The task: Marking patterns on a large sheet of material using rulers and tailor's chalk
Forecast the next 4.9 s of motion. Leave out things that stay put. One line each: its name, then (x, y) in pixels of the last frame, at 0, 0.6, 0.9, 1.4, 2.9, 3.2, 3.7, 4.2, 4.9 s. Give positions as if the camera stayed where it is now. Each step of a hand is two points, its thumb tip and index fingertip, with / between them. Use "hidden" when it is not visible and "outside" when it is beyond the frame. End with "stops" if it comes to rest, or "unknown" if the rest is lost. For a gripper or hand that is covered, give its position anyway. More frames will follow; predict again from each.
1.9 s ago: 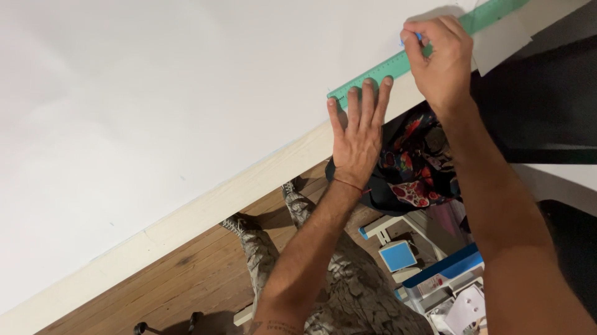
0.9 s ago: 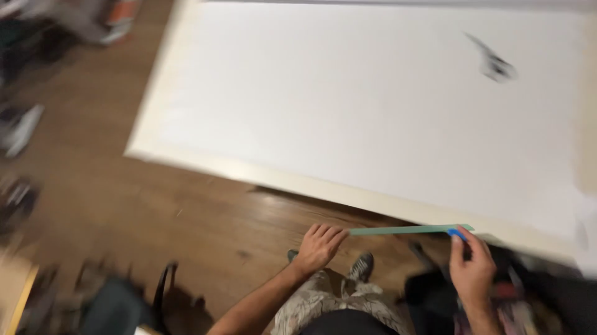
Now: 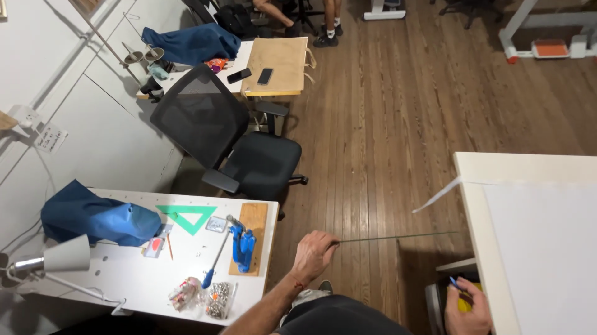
green plastic ruler: (399, 237) (406, 159) (453, 126) (510, 154) stops
blue tailor's chalk: (454, 281) (462, 200) (495, 162) (512, 178) hidden (469, 159) stops
left hand: (336, 246)/(338, 244) (368, 172)/(367, 171) (411, 142)/(418, 134) (465, 145)/(477, 139) (516, 141)/(485, 136) (497, 170)/(467, 161) (511, 211)/(482, 197) (522, 167)/(488, 154) (458, 46)/(445, 48)
right hand: (458, 285)/(459, 283) (463, 201)/(466, 199) (496, 167)/(498, 163) (506, 180)/(511, 180) (512, 229)/(484, 211) (379, 315)/(371, 292) (304, 294)/(293, 290) (392, 299)/(386, 271) (513, 124)/(508, 125)

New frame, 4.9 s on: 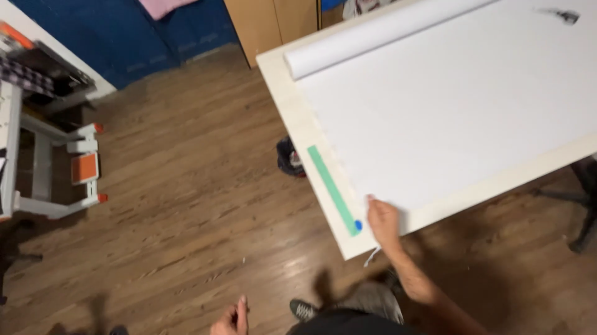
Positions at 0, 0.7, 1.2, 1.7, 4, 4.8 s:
left hand: (233, 300)/(234, 319) (184, 207)/(184, 209) unknown
right hand: (367, 204)/(364, 208) (224, 158)/(238, 165) (188, 37)/(199, 47) outside outside outside

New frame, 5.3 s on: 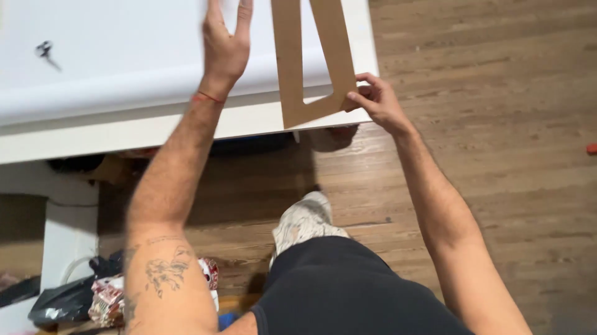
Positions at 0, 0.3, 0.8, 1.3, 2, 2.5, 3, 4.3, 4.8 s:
large wooden set square: (308, 23) (362, 24) (375, 29) (420, 8) outside outside outside outside outside
left hand: outside (356, 54)/(355, 44) (370, 53)/(365, 47) (416, 39)/(412, 41) outside outside outside outside outside
right hand: (345, 96)/(345, 85) (374, 103)/(376, 85) (449, 71)/(447, 58) (503, 73)/(496, 66) outside outside outside outside outside

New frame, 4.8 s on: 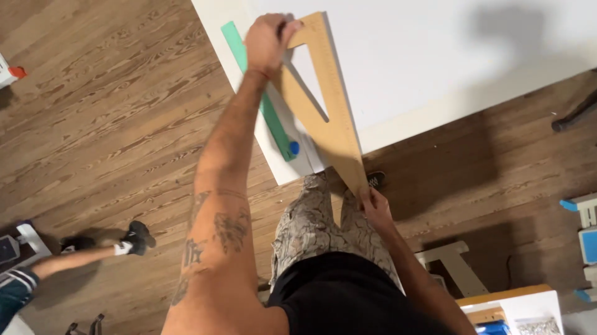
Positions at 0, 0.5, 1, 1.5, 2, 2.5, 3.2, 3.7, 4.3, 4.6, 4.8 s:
large wooden set square: (325, 112) (316, 88) (317, 87) (320, 83) (321, 83) (325, 85) (319, 82) (320, 83) (322, 80) (320, 77) (316, 75)
left hand: (297, 27)/(288, 24) (310, 76)/(286, 36) (315, 73)/(291, 33) (316, 72)/(292, 31) (317, 73)/(290, 33) (317, 70)/(286, 31) (312, 64)/(278, 27) (313, 63)/(280, 25) (322, 74)/(287, 23) (320, 70)/(284, 21) (318, 69)/(281, 20)
right hand: (361, 189)/(360, 200) (360, 162)/(362, 180) (362, 160)/(364, 179) (365, 161)/(366, 180) (366, 162)/(366, 179) (372, 167)/(374, 186) (372, 166)/(369, 183) (373, 166)/(370, 181) (370, 163)/(373, 184) (365, 164)/(365, 183) (365, 163)/(365, 181)

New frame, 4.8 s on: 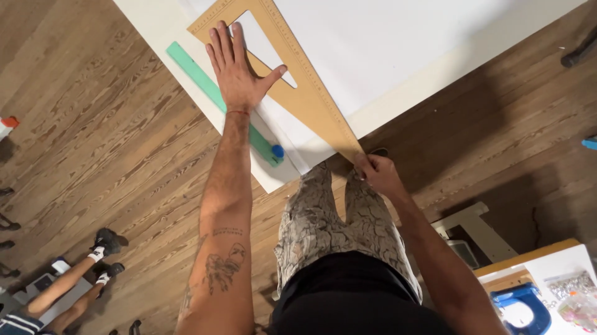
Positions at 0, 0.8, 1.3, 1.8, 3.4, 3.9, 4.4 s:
blue tailor's chalk: (277, 151) (277, 151) (277, 151) hidden hidden hidden (348, 75)
left hand: (287, 70)/(235, 28) (287, 68)/(234, 21) (288, 74)/(236, 27) (268, 73)/(217, 16) (285, 69)/(234, 23) (280, 59)/(236, 20) unknown
right hand: (358, 158)/(362, 177) (359, 156)/(368, 176) (361, 157)/(372, 152) (273, 154)/(266, 139) unknown

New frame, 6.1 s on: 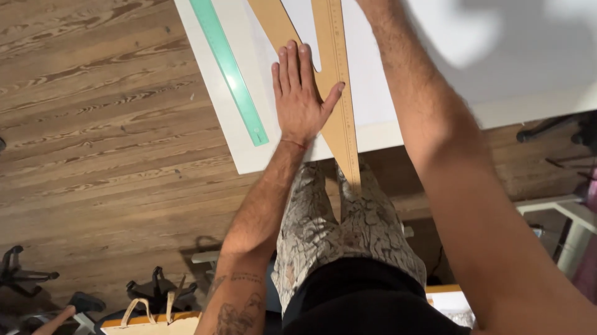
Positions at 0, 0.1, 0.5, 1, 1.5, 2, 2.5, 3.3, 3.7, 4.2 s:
blue tailor's chalk: hidden hidden (385, 160) (337, 181) (400, 169) (416, 161) stops
large wooden set square: (315, 58) (315, 58) (315, 58) (308, 74) (370, 56) (405, 41) (399, 47) (403, 45) stops
left hand: (343, 87)/(303, 49) (341, 87)/(301, 50) (341, 85)/(300, 50) (309, 106)/(274, 79) (375, 107)/(355, 103) (419, 65)/(389, 26) (419, 57)/(410, 1) (421, 60)/(412, 1) (422, 60)/(415, 5) (424, 61)/(416, 4)

